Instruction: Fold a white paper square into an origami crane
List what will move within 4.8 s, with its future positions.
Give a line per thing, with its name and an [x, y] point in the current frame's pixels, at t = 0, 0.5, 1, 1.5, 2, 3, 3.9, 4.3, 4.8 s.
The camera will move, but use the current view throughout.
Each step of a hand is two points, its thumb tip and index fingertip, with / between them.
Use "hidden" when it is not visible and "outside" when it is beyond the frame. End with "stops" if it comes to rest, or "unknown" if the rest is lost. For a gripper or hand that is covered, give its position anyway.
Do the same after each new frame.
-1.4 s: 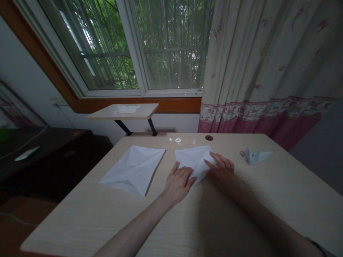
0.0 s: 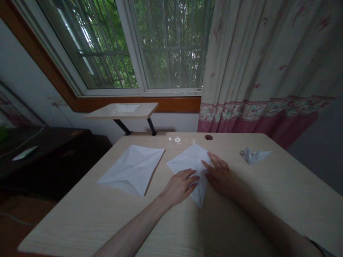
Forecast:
right hand: [210, 173]/[203, 162] [209, 170]/[206, 159] [209, 168]/[208, 158] [210, 170]/[212, 174] [210, 171]/[211, 174] [206, 182]/[209, 185] [205, 194]/[209, 197] [205, 199]/[209, 201] [206, 202]/[210, 203]

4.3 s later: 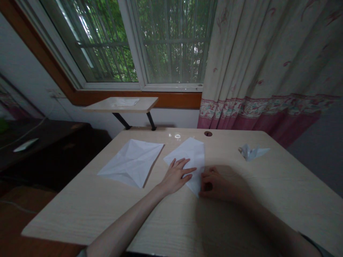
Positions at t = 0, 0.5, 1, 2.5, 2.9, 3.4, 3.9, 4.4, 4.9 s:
left hand: [191, 175]/[197, 170] [191, 176]/[197, 170] [191, 177]/[197, 172] [194, 177]/[195, 172] [193, 179]/[195, 174] [199, 198]/[198, 177] [194, 174]/[193, 171] [186, 167]/[184, 156] [192, 184]/[199, 180]
right hand: [202, 192]/[205, 195] [203, 195]/[206, 197] [200, 186]/[203, 188] [207, 169]/[202, 166] [204, 171]/[203, 172] [209, 166]/[207, 168] [210, 167]/[208, 169] [207, 166]/[207, 169] [208, 166]/[205, 168]

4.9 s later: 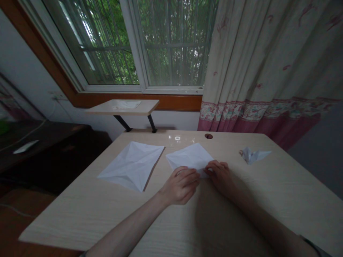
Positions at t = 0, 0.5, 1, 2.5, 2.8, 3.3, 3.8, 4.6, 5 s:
white paper square: [193, 160] [192, 159] [192, 159] [205, 166] [207, 166] [207, 167] [206, 167] [204, 168] [204, 169]
left hand: [194, 188]/[200, 184] [195, 186]/[204, 180] [194, 183]/[200, 174] [188, 178]/[198, 174] [185, 180]/[199, 178] [188, 179]/[196, 177] [189, 178]/[195, 177] [192, 175]/[191, 174] [191, 177]/[190, 175]
right hand: [209, 169]/[206, 171] [209, 170]/[204, 169] [207, 171]/[203, 163] [207, 178]/[205, 181] [208, 175]/[207, 177] [206, 173]/[207, 176] [207, 172]/[204, 170] [206, 175]/[202, 172] [205, 174]/[203, 173]

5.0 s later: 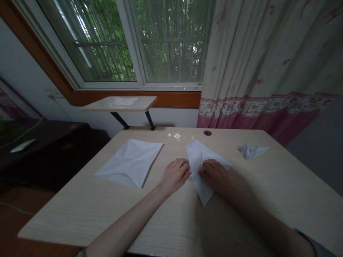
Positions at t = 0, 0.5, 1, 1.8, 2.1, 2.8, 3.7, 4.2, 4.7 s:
left hand: [190, 173]/[189, 172] [190, 175]/[189, 173] [191, 179]/[189, 174] [197, 192]/[192, 179] [199, 201]/[193, 184] [204, 211]/[197, 187] [195, 181]/[199, 173] [195, 179]/[191, 179] [198, 182]/[200, 176]

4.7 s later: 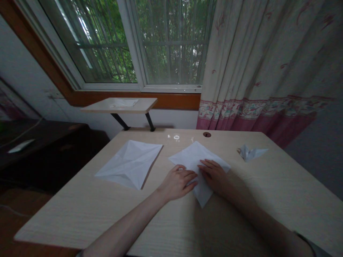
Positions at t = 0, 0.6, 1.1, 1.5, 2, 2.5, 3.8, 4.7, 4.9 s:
white paper square: [198, 166] [196, 163] [194, 161] [193, 160] [194, 157] [194, 156] [195, 159] stops
left hand: [197, 184]/[199, 178] [201, 190]/[195, 170] [197, 187]/[191, 165] [194, 181]/[192, 170] [190, 175]/[187, 176] [187, 172]/[186, 173] [191, 176]/[193, 170] [189, 174]/[192, 165] [190, 175]/[192, 166]
right hand: [205, 172]/[198, 167] [205, 171]/[199, 167] [203, 173]/[196, 169] [201, 174]/[195, 170] [201, 176]/[196, 171] [204, 173]/[199, 168] [209, 162]/[219, 150] [205, 169]/[203, 166] [204, 172]/[201, 166]

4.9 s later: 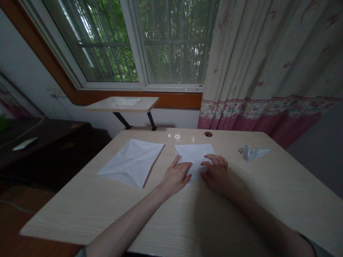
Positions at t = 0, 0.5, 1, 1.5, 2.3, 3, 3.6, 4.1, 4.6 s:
left hand: [191, 175]/[193, 165] [194, 178]/[195, 173] [195, 179]/[197, 173] [196, 185]/[198, 175] [194, 180]/[196, 174] [193, 179]/[196, 172] stops
right hand: [206, 171]/[202, 166] [205, 168]/[205, 157] [205, 167]/[207, 155] [206, 166]/[206, 157] [207, 167]/[208, 169] [208, 167]/[208, 170] [206, 169]/[207, 173] [207, 174]/[207, 178] [205, 182]/[207, 185]

